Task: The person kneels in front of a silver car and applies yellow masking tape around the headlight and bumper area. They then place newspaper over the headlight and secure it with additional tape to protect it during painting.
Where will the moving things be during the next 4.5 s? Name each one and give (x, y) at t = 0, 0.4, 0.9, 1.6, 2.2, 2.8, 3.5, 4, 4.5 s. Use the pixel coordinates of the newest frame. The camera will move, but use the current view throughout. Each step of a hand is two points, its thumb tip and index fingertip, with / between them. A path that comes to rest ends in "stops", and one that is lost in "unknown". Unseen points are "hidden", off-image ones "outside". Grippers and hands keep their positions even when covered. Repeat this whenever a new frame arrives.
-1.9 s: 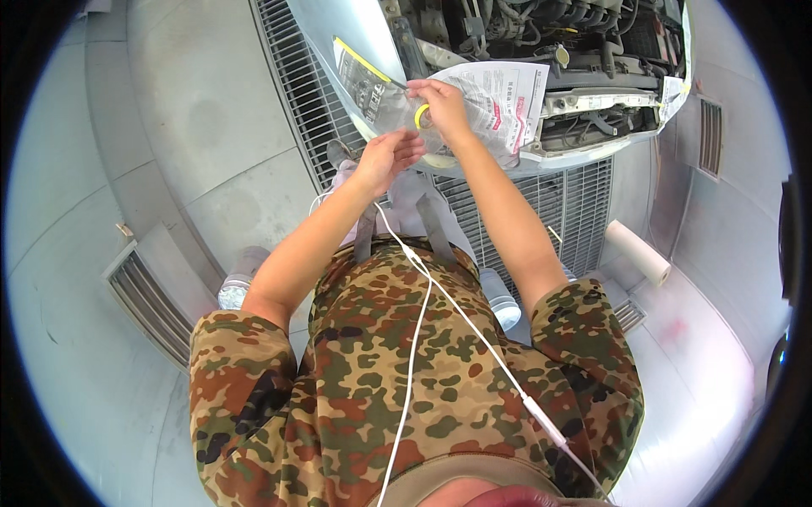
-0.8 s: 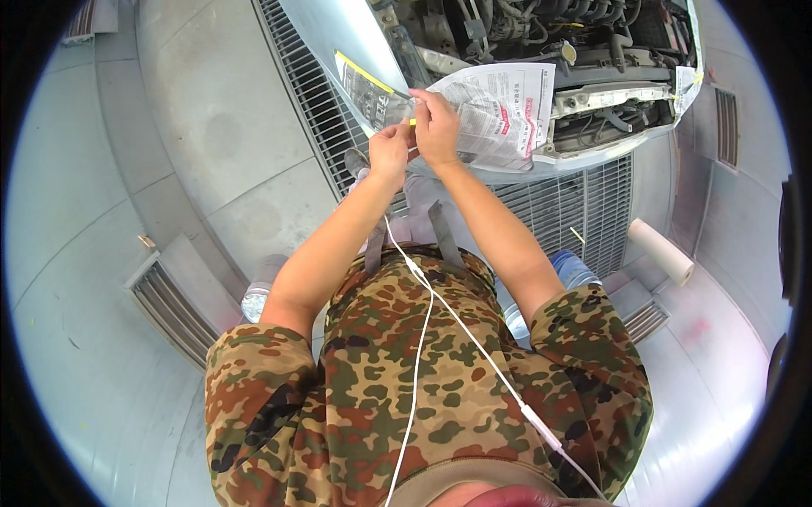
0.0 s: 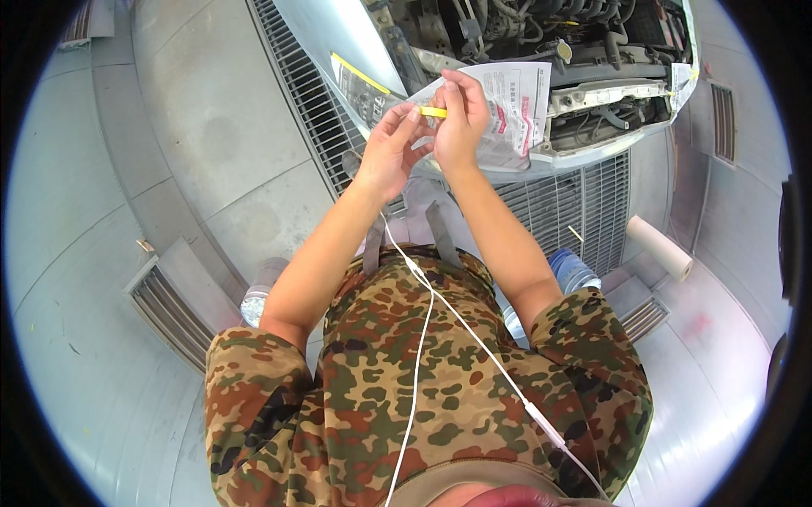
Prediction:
yellow masking tape roll: (433, 113) (449, 130) (475, 170) (434, 221) (397, 225) (402, 207) (401, 148) (423, 106) (416, 110)
left hand: (411, 111)/(416, 110) (428, 133)/(426, 109) (453, 187)/(446, 152) (416, 242)/(409, 215) (397, 272)/(377, 185) (388, 227)/(384, 165) (389, 136)/(392, 144) (389, 89)/(382, 90) (387, 96)/(383, 96)
right hand: (445, 84)/(440, 74) (463, 109)/(463, 100) (482, 183)/(490, 182) (416, 296)/(413, 303) (385, 318)/(374, 325) (387, 253)/(393, 267) (414, 123)/(410, 115) (413, 115)/(411, 99) (406, 120)/(407, 97)

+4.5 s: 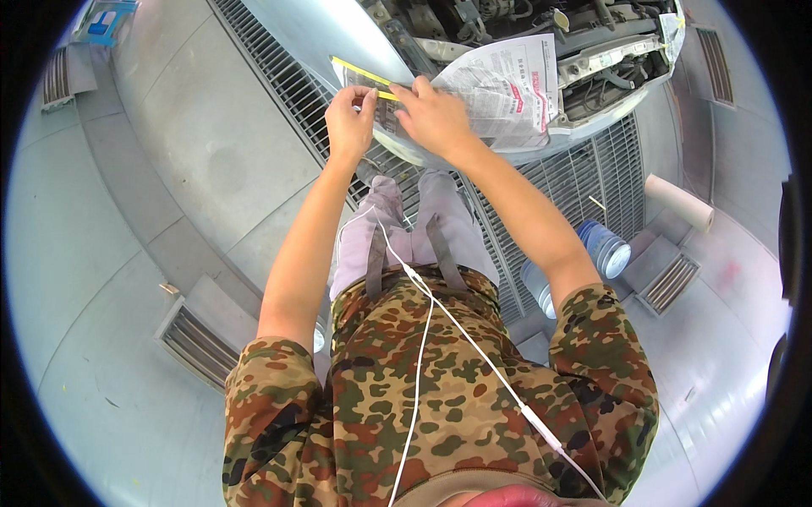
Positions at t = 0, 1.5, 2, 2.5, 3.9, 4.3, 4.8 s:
yellow masking tape roll: (409, 103) (431, 96) (438, 96) (442, 95) (445, 99) stops
left hand: (373, 92)/(369, 94) (399, 88)/(392, 86) (401, 89)/(391, 89) (398, 106)/(413, 90) (392, 108)/(407, 93) (397, 106)/(416, 93) (386, 112)/(415, 95)
right hand: (399, 115)/(396, 91) (434, 104)/(421, 96) (434, 105)/(420, 95) (435, 105)/(422, 97) (436, 106)/(423, 99) (440, 107)/(426, 98) (443, 110)/(428, 97)

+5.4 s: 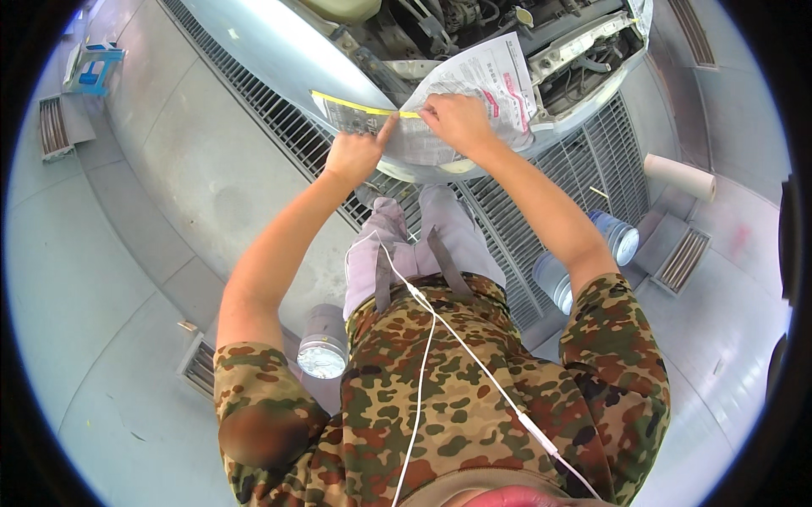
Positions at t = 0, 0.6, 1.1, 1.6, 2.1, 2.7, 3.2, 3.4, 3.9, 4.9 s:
yellow masking tape roll: (429, 115) (430, 109) (409, 125) (388, 143) (382, 132) (383, 131) (390, 129) hidden hidden (439, 146)
left hand: (368, 150)/(392, 114) (393, 145)/(407, 114) (411, 154)/(405, 116) (371, 159)/(367, 155) (345, 138)/(343, 145) (372, 154)/(348, 138) (395, 160)/(368, 135) (397, 159)/(370, 133) (406, 153)/(372, 127) (381, 163)/(361, 138)
right hand: (421, 115)/(429, 112) (421, 114)/(429, 115) (400, 153)/(399, 149) (383, 146)/(372, 133) (372, 140)/(379, 132) (376, 137)/(387, 131) (384, 131)/(392, 126) (383, 126)/(391, 119) (382, 124)/(392, 119) (422, 152)/(416, 145)

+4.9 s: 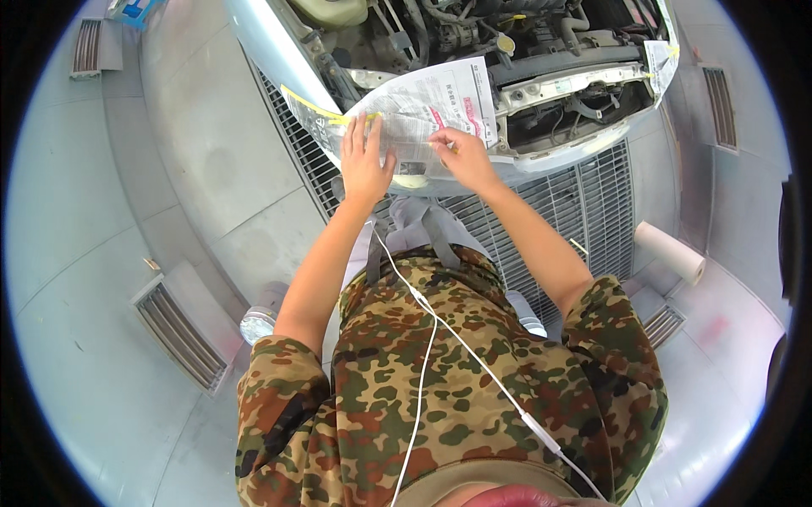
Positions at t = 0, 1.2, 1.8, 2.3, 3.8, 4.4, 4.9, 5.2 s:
yellow masking tape roll: (450, 146) (391, 110) (400, 110) (406, 111) hidden (474, 148) (449, 175) (434, 199)
left hand: (389, 149)/(379, 119) (360, 112)/(355, 118) (393, 142)/(374, 111) (404, 138)/(377, 107) (430, 135)/(411, 100) (344, 123)/(350, 104) (337, 129)/(356, 117) (337, 139)/(355, 126)
right hand: (433, 148)/(428, 139) (382, 112)/(394, 110) (381, 112)/(391, 107) (380, 107)/(391, 111) (397, 106)/(403, 102) (457, 148)/(460, 146) (430, 172)/(435, 171) (418, 195)/(423, 193)

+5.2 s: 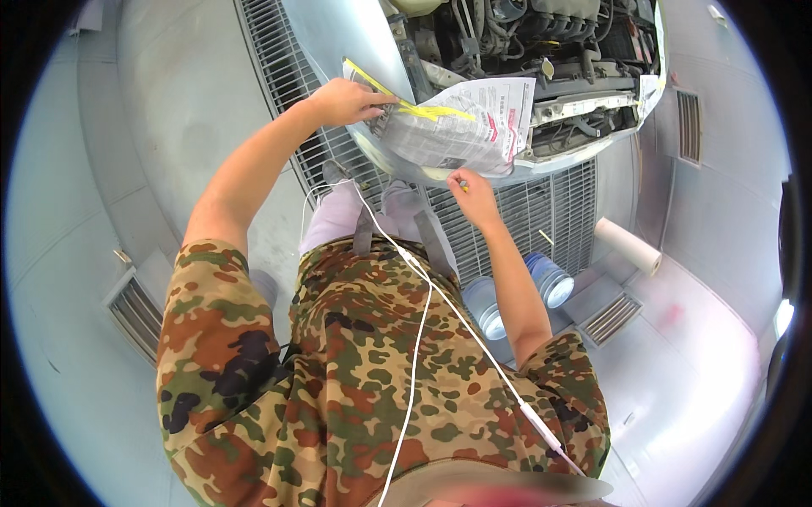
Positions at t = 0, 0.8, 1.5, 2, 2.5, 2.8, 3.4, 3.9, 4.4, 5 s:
yellow masking tape roll: (463, 186) (461, 162) (438, 123) (417, 112) (406, 109) (405, 109) (422, 97) hidden hidden hidden
left hand: (374, 112)/(394, 101) (379, 132)/(393, 112) (369, 132)/(389, 108) (396, 132)/(388, 122) (403, 123)/(398, 121) (402, 123)/(401, 125) (388, 104)/(387, 112) (394, 107)/(389, 113) stops
right hand: (448, 180)/(451, 178) (449, 161)/(448, 158) (429, 129)/(422, 122) (416, 118)/(406, 103) (408, 118)/(396, 102) (410, 118)/(395, 104) (414, 104)/(424, 97) (408, 100)/(416, 91) (405, 103)/(413, 96) (404, 97)/(407, 92)

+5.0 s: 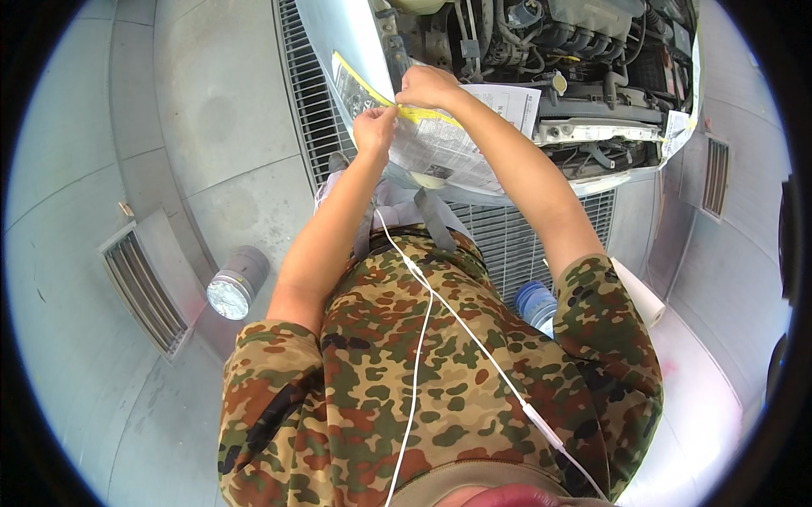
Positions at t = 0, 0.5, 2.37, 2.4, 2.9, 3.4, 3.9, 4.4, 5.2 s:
left hand: (396, 108)/(392, 114) (396, 109)/(391, 113) (392, 129)/(399, 110) (390, 130)/(400, 109) (429, 138)/(401, 102) (446, 134)/(400, 108) (438, 137)/(401, 100) (431, 138)/(416, 121) (385, 136)/(394, 109)
right hand: (403, 101)/(409, 98) (404, 100)/(415, 97) (406, 105)/(417, 100) (406, 106)/(416, 101) (410, 106)/(420, 103) (412, 103)/(422, 99) (413, 102)/(422, 92) (417, 97)/(423, 93) (435, 110)/(428, 91)

